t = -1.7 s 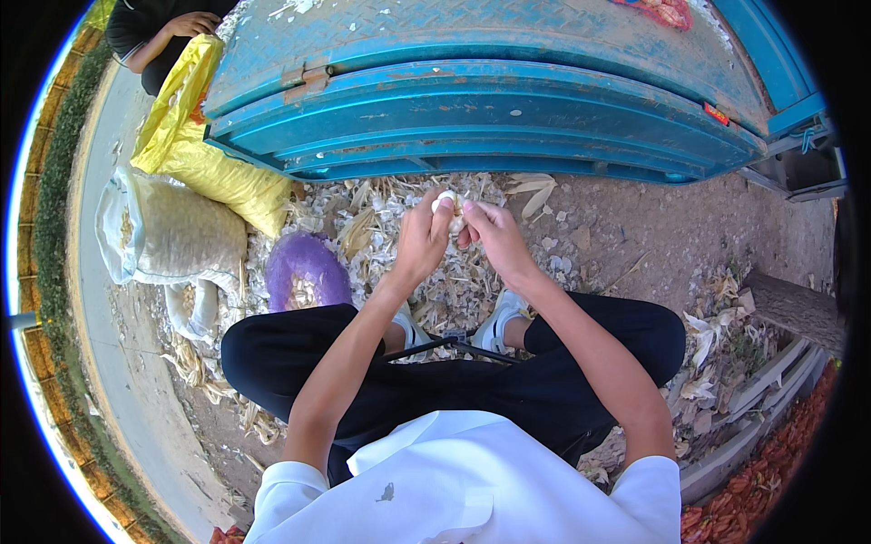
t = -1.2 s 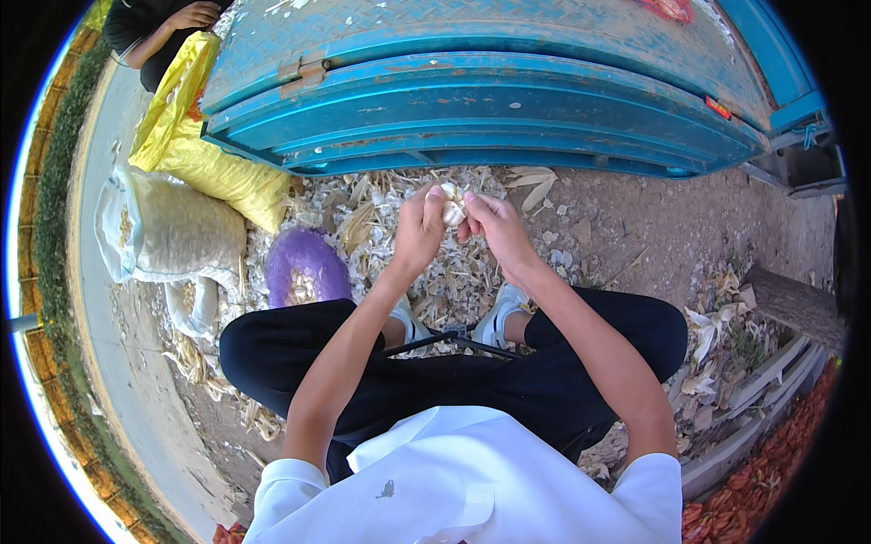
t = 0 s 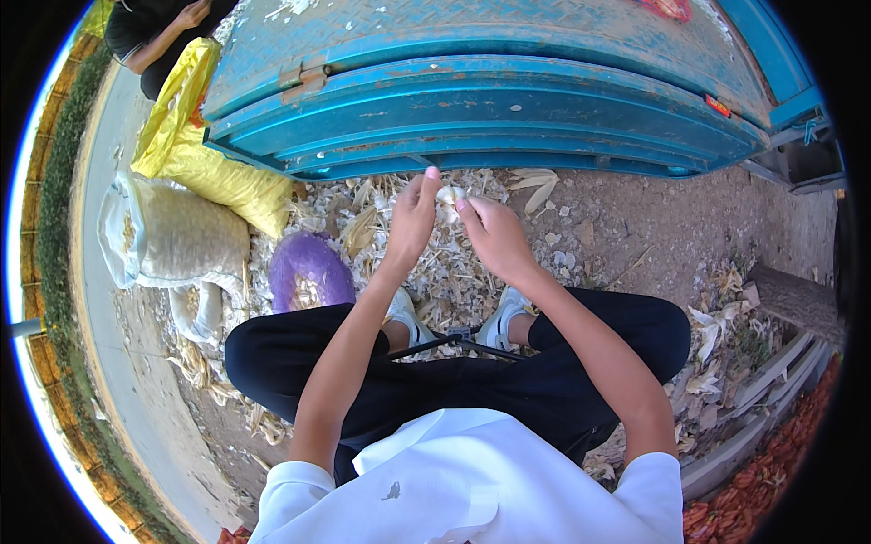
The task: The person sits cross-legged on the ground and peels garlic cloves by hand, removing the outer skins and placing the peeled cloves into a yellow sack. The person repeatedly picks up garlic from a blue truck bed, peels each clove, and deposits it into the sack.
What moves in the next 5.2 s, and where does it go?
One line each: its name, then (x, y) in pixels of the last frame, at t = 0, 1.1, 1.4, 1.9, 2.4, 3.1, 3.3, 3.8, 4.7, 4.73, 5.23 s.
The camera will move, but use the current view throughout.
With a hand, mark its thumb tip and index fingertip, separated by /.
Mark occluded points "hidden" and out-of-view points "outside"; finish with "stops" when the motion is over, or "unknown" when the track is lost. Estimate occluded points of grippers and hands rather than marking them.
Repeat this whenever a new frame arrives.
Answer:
white garlic bulb: (450, 203) (440, 198) (451, 215) (450, 217) (445, 216) (429, 239) (439, 229) (433, 246) (420, 239) (422, 235) (418, 205)
left hand: (436, 176)/(440, 199) (445, 184)/(443, 202) (438, 183)/(446, 208) (435, 188)/(448, 218) (427, 189)/(449, 206) (410, 183)/(421, 194) (405, 180)/(419, 182) (403, 180)/(415, 179) (157, 138)/(180, 115) (171, 134)/(192, 111) (433, 199)/(421, 197)
right hand: (462, 202)/(470, 223) (454, 199)/(458, 224) (457, 198)/(449, 217) (457, 203)/(445, 221) (456, 204)/(445, 224) (438, 227)/(443, 250) (447, 216)/(448, 242) (437, 234)/(450, 256) (426, 234)/(440, 254) (429, 229)/(441, 250) (432, 223)/(434, 222)

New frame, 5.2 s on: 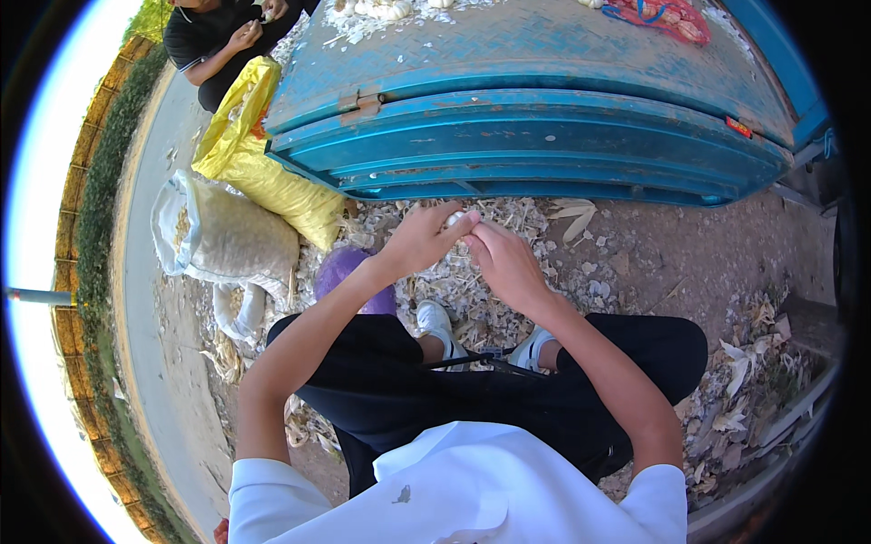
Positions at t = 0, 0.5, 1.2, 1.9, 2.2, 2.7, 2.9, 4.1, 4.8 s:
white garlic bulb: (459, 223) (465, 217) (469, 215) (471, 218) (474, 216) (472, 215) (470, 212) (481, 219) (463, 229)
left hand: (472, 218)/(462, 217) (476, 211)/(467, 205) (447, 195)/(450, 198) (475, 219)/(468, 211) (458, 203)/(467, 206) (476, 219)/(454, 217) (478, 216)/(461, 208) (443, 181)/(459, 193) (206, 134)/(215, 135)
right hand: (470, 239)/(472, 240) (482, 221)/(469, 223) (482, 221)/(474, 230) (481, 231)/(474, 224) (483, 224)/(475, 225) (476, 238)/(478, 228) (477, 235)/(478, 225) (496, 215)/(490, 233) (475, 225)/(474, 245)

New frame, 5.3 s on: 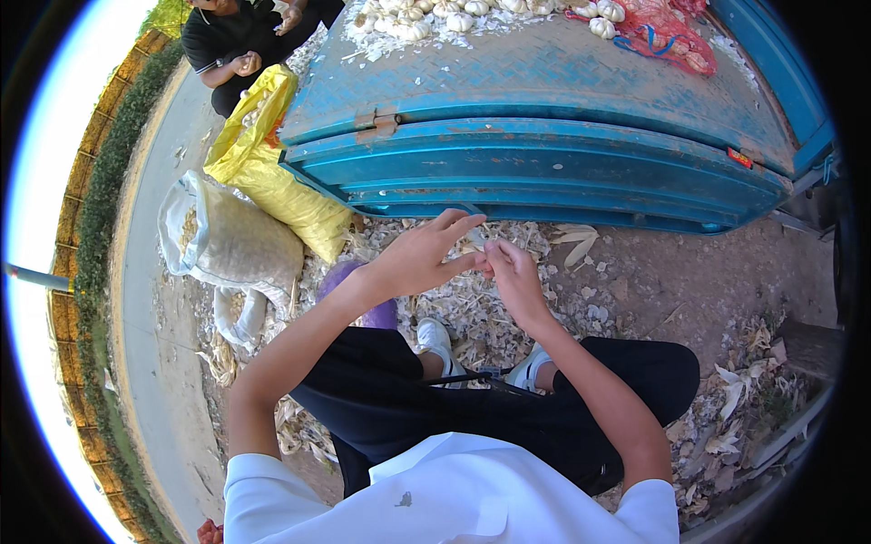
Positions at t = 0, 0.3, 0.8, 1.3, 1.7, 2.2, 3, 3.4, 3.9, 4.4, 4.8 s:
white garlic bulb: (479, 243) (476, 253) (480, 252) (488, 254) (486, 261) (487, 263) (485, 259) (477, 245) (464, 232) (470, 238) (478, 246)
left hand: (478, 255)/(480, 220) (478, 269)/(479, 241) (464, 253)/(468, 226) (476, 265)/(477, 241) (485, 277)/(476, 250) (487, 282)/(474, 255) (481, 276)/(488, 246) (468, 262)/(491, 243) (456, 241)/(475, 224) (476, 253)/(484, 223) (488, 261)/(494, 231)
right hand: (489, 241)/(481, 263) (492, 238)/(479, 252) (498, 234)/(489, 249) (497, 243)/(488, 255) (488, 255)/(492, 274) (498, 246)/(493, 264) (503, 238)/(500, 266) (497, 237)/(496, 265) (507, 235)/(504, 257) (485, 244)/(482, 226) (486, 244)/(482, 234)

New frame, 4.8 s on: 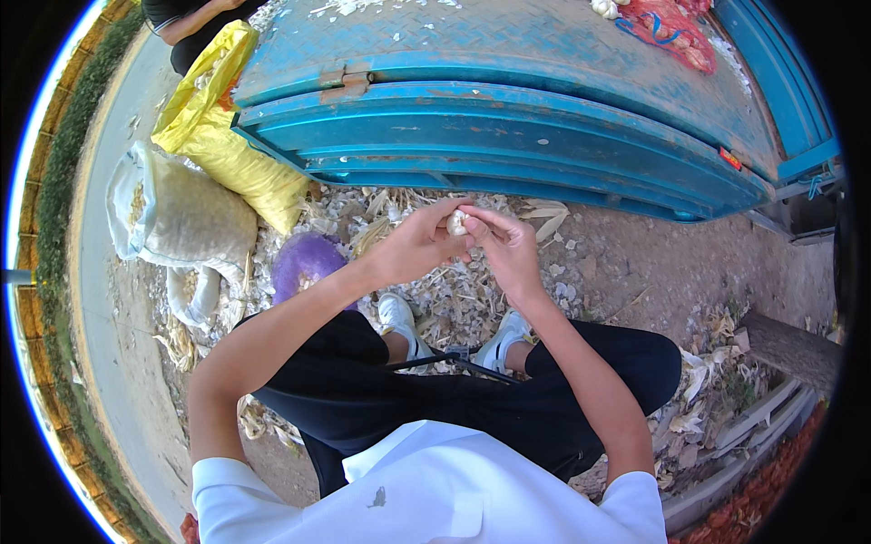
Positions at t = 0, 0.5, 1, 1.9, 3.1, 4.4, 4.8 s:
white garlic bulb: (457, 223) (461, 225) (466, 235) hidden (477, 211) (491, 223) (497, 222)
garlic clove: hidden hidden (488, 211) (329, 303) hidden hidden hidden
left hand: (469, 241)/(475, 207) (479, 238)/(482, 209) (478, 249)/(485, 218) (507, 237)/(488, 206) (482, 222)/(464, 203) (462, 188)/(462, 207) (452, 182)/(461, 198)
right hand: (467, 222)/(461, 210) (471, 221)/(464, 216) (494, 202)/(477, 206) (326, 307)/(327, 299) (484, 207)/(471, 202) (505, 200)/(485, 222) (508, 199)/(490, 220)

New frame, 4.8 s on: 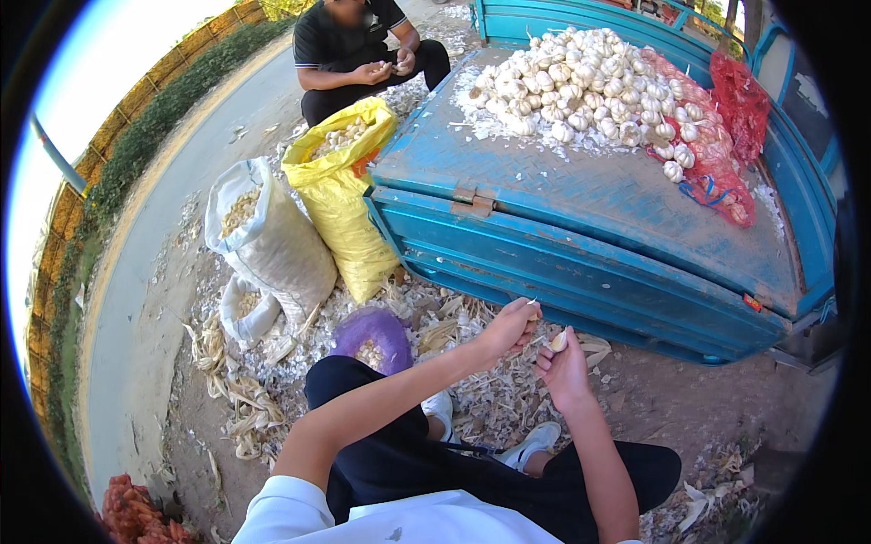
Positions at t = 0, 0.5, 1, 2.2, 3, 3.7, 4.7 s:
garlic clove: (532, 305) (535, 288) (511, 258) hidden hidden hidden hidden
left hand: (536, 304)/(539, 318) (541, 287)/(547, 290) (513, 270)/(516, 262) (281, 261)/(289, 259) (555, 355)/(542, 337) (552, 312)/(554, 331) (294, 228)/(297, 228)
right hand: (571, 327)/(553, 341) (574, 327)/(557, 344) (576, 326)/(559, 342) (560, 332)/(548, 335) (556, 332)/(558, 362) (574, 334)/(545, 348) (559, 320)/(547, 348)

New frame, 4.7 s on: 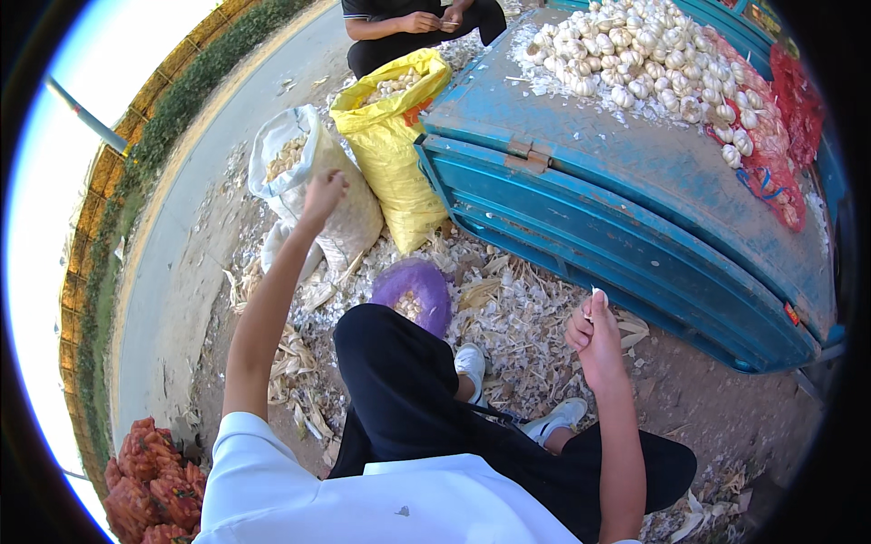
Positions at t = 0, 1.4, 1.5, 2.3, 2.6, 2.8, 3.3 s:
white garlic bulb: (596, 298) (555, 354) (549, 355) hidden hidden hidden hidden
left hand: (340, 173)/(343, 174) (575, 302)/(568, 316) (573, 295)/(567, 308) (446, 167)/(441, 191) (510, 301)/(542, 267) (587, 332)/(611, 269) (545, 336)/(569, 305)
right hand: (605, 291)/(589, 318) (545, 336)/(547, 353) (540, 339)/(542, 351) (539, 374)/(540, 355) (537, 358)/(538, 316) (550, 323)/(558, 291) (584, 355)/(584, 302)

